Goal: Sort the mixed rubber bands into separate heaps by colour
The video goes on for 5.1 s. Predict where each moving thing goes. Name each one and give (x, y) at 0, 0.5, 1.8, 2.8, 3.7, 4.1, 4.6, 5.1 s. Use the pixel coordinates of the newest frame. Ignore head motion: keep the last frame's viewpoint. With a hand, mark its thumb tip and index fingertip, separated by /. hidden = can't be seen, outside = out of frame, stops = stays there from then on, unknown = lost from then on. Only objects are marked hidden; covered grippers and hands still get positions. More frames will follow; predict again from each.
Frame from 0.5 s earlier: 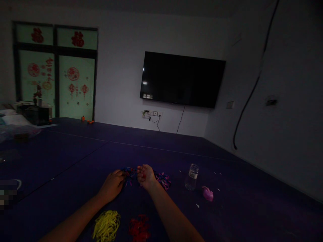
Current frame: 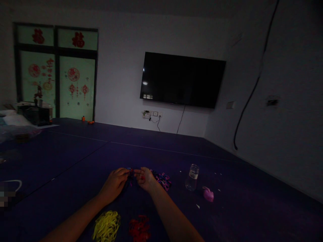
small bunch of red rubber bands: (142, 177) (142, 175) (150, 169) hidden hidden hidden hidden hidden
left hand: (125, 179)/(133, 177) (124, 180)/(135, 175) (122, 178)/(128, 177) (118, 176)/(123, 176) (116, 176)/(119, 176) (119, 177)/(121, 180) (123, 180)/(128, 182) (122, 180)/(123, 182)
right hand: (140, 168)/(136, 170) (142, 162)/(141, 169) (149, 164)/(150, 167) (142, 180)/(146, 175) (143, 175)/(141, 175) (140, 175)/(141, 179) (141, 175)/(143, 178) (130, 180)/(132, 181)

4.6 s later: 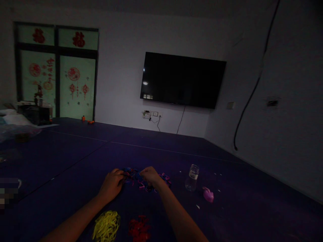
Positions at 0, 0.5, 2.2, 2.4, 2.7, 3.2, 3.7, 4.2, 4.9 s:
left hand: (123, 180)/(128, 182) (122, 180)/(123, 182) (122, 180)/(130, 180) (123, 179)/(133, 176) (124, 180)/(133, 176) (111, 167)/(115, 168) (115, 165)/(119, 165) (122, 177)/(128, 177) (126, 178)/(131, 177)
right hand: (141, 175)/(143, 178) (130, 180)/(132, 181) (137, 164)/(137, 171) (129, 172)/(130, 174) (130, 171)/(131, 175) (144, 164)/(145, 169) (145, 162)/(141, 165) (143, 158)/(138, 167) (127, 178)/(126, 177)

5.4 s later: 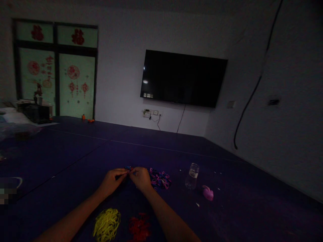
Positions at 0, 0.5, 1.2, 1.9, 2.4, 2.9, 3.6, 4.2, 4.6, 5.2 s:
left hand: (126, 174)/(130, 174) (117, 170)/(120, 168) (117, 176)/(124, 173) (120, 173)/(126, 170) (125, 174)/(133, 171) (125, 173)/(132, 169) (125, 175)/(132, 170) (126, 177)/(135, 171) (120, 178)/(125, 180) (118, 178)/(124, 177)
right hand: (131, 174)/(129, 176) (140, 164)/(139, 168) (144, 158)/(145, 168) (144, 158)/(144, 169) unknown

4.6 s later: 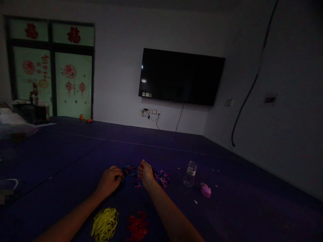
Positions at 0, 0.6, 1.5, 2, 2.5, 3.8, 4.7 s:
left hand: (119, 177)/(124, 180) (117, 177)/(123, 176) (120, 178)/(124, 181) (120, 178)/(122, 182) (120, 176)/(127, 175) (122, 169)/(120, 179) (122, 171)/(121, 180)

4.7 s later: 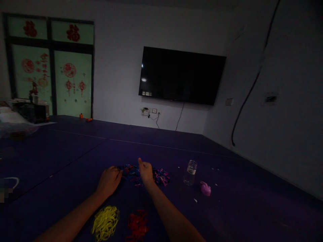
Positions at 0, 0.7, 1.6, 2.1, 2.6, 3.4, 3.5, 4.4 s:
left hand: (122, 170)/(121, 179) (125, 177)/(130, 178) (113, 166)/(117, 168) (115, 166)/(120, 169) (124, 169)/(126, 168) (121, 168)/(121, 171) (121, 168)/(121, 171) (126, 176)/(129, 169)
right hand: (139, 158)/(142, 170) (132, 173)/(132, 175) (130, 171)/(129, 170) unknown

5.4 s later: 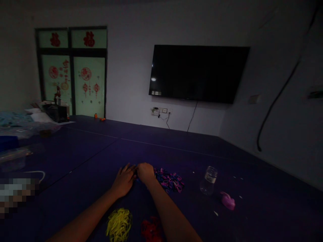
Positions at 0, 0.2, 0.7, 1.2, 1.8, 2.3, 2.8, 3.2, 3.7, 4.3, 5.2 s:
left hand: (135, 176)/(139, 169) (134, 175)/(139, 169) (131, 171)/(135, 168) (132, 176)/(138, 172) (132, 170)/(138, 162) (136, 173)/(142, 164) (136, 173)/(143, 165) (132, 175)/(140, 171) (132, 177)/(140, 175) (130, 173)/(132, 178) (130, 173)/(133, 174)
right hand: (139, 170)/(138, 171) (139, 169)/(138, 171) (138, 172)/(138, 173) (138, 172)/(137, 173) (142, 159)/(141, 162) unknown

